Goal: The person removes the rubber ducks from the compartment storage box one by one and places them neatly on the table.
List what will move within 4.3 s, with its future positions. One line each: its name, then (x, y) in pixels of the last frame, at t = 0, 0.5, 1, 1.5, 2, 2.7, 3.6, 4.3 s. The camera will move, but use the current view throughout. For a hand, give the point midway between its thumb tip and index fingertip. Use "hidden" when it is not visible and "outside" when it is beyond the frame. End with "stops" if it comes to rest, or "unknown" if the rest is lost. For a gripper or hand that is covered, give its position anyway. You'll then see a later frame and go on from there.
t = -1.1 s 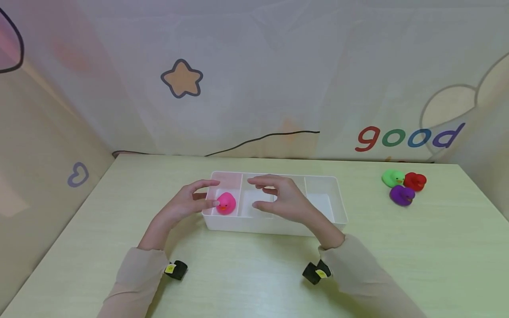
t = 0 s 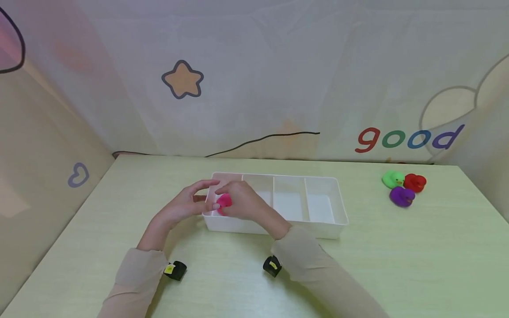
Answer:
pink rubber duck: (224, 204) (223, 205) (223, 204) (226, 197) (241, 190) (279, 182) (331, 180) (371, 179)
right hand: (223, 199) (223, 204) (223, 205) (227, 196) (243, 188) (281, 179) (331, 177) (369, 176)

